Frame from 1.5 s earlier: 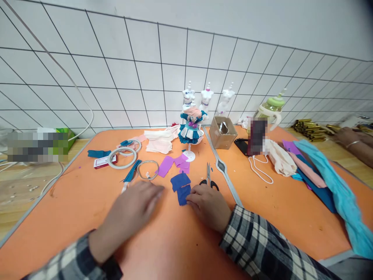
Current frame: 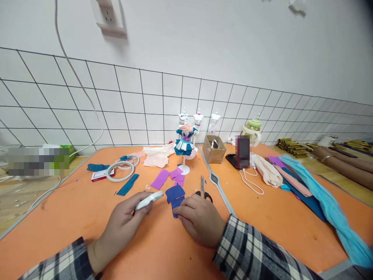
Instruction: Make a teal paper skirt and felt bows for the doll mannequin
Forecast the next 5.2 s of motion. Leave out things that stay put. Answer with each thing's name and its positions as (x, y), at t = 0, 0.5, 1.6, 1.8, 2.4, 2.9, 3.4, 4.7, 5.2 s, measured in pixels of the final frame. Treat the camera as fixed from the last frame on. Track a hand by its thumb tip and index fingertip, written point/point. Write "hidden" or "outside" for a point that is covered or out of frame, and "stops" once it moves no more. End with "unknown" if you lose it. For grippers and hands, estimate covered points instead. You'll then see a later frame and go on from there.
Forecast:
thin white tape roll with loose tail: (149, 201) (165, 227) (167, 206) (165, 203) (170, 211) (167, 213) (169, 222) (150, 190) (151, 191)
left hand: (152, 203)/(155, 200) (171, 233)/(169, 234) (166, 223)/(172, 223) (165, 219)/(170, 222) (169, 225)/(172, 230) (172, 229)/(173, 226) (170, 231)/(175, 234) (148, 200)/(155, 194) (150, 201)/(157, 196)
right hand: (182, 216)/(174, 214) (175, 224)/(171, 221) (189, 202)/(191, 215) (202, 197)/(198, 201) (182, 215)/(177, 216) (183, 220)/(181, 223) (179, 228)/(182, 231) (206, 183)/(203, 184) (206, 184)/(204, 186)

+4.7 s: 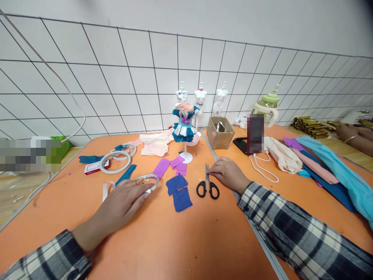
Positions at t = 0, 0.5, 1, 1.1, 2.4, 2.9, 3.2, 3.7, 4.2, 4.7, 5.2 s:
thin white tape roll with loose tail: (146, 184) (147, 184) (150, 187) (150, 186) (148, 187) (148, 186) (146, 186) (146, 186) (130, 180) stops
left hand: (145, 194)/(154, 187) (147, 196)/(155, 189) (150, 198)/(157, 191) (150, 198)/(157, 191) (150, 197)/(157, 191) (150, 198)/(157, 192) (149, 198)/(155, 193) (150, 198)/(155, 193) (139, 189)/(138, 187) (174, 216)/(176, 212) (182, 217)/(181, 216)
right hand: (210, 171)/(207, 173) (210, 173)/(209, 174) (213, 172)/(209, 170) (214, 173)/(210, 169) (210, 187)/(206, 188) (215, 189)/(211, 194) (214, 190)/(210, 194) (215, 186)/(207, 182) (212, 188)/(208, 184) (181, 196)/(181, 195) (188, 207)/(186, 209)

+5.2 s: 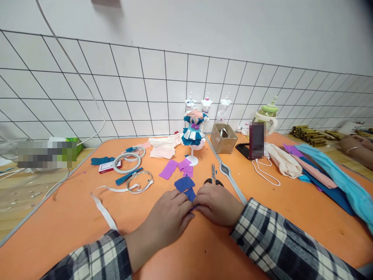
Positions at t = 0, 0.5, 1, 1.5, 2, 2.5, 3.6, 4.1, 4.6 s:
blue felt piece: (190, 196) (190, 196) (190, 200) (191, 200) (193, 202) (192, 202) (188, 212) (190, 213) (186, 219)
blue felt piece: (184, 184) (184, 184) (184, 184) (184, 184) (184, 184) (184, 184) (184, 184) (188, 193) (189, 195)
left hand: (191, 214)/(189, 213) (189, 209)/(189, 210) (187, 206)/(187, 210) (189, 205)/(188, 207) (189, 204)/(187, 205) (188, 205)/(187, 207) (173, 189)/(180, 188) (183, 202)/(177, 204) (183, 204)/(185, 204)
right hand: (196, 205)/(195, 208) (195, 205)/(195, 207) (195, 203)/(194, 204) (195, 203)/(194, 204) (194, 203)/(195, 203) (194, 204)/(195, 204) (191, 209)/(192, 210) (191, 211)/(194, 212) (189, 218)/(190, 217)

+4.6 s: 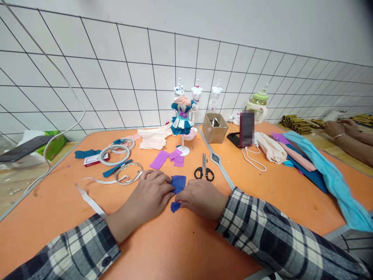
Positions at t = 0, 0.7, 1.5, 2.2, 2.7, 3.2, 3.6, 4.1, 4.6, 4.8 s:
blue felt piece: (175, 206) (176, 197) (178, 193) (178, 191) (179, 190) (180, 191) (179, 192) (175, 192) (175, 189) (175, 188)
right hand: (178, 204)/(180, 204) (181, 195)/(181, 198) (181, 192)/(183, 196) (182, 192)/(182, 192) (181, 192)/(182, 191) (180, 192)/(182, 192) (180, 192)/(183, 193) (181, 190)/(183, 191) (181, 190)/(182, 192) (178, 193)/(180, 193)

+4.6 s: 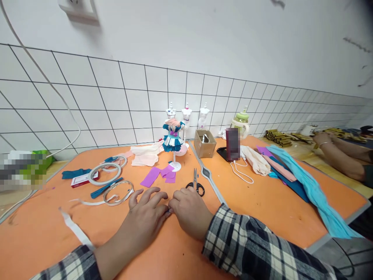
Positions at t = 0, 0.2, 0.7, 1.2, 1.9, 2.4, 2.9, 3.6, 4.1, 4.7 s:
blue felt piece: (166, 207) (166, 206) (166, 203) (167, 206) (169, 200) (170, 199) (170, 200) (171, 200) (176, 228) (174, 224)
left hand: (169, 208)/(168, 213) (166, 211)/(169, 215) (161, 204)/(164, 209) (163, 208)/(167, 210) (167, 204)/(165, 213) (167, 205)/(165, 215) (167, 206)/(167, 215) (166, 203)/(168, 211) (164, 225)/(170, 232) (167, 224)/(168, 233)
right hand: (173, 208)/(173, 209) (169, 211)/(171, 211) (201, 192)/(202, 194) (203, 189)/(203, 191) (170, 211)/(174, 214) (167, 206)/(171, 210) (167, 204)/(171, 210) (165, 206)/(169, 208) (171, 222)/(170, 209) (176, 216)/(166, 207)

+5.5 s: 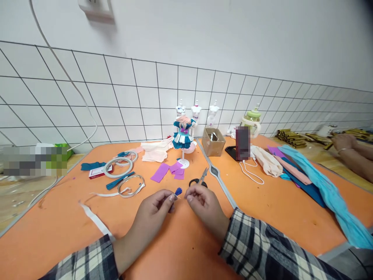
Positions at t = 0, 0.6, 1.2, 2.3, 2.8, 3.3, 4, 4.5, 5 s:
blue felt piece: (178, 192) (180, 193) (180, 196) (178, 208) (180, 207) (179, 205) (178, 201) (178, 198) (176, 213)
left hand: (175, 196)/(175, 204) (176, 198)/(176, 204) (178, 198)/(175, 214) (173, 201)/(180, 212) (175, 199)/(181, 209) (180, 204)/(181, 212) (182, 208)/(182, 211) (180, 203)/(179, 205) (182, 214)/(181, 218)
right hand: (187, 199)/(185, 199) (179, 200)/(181, 203) (179, 201)/(182, 203) (176, 211)/(181, 207) (177, 210)/(185, 204) (183, 199)/(185, 198) (182, 202)/(183, 197) (181, 208)/(183, 207) (183, 212)/(180, 206)

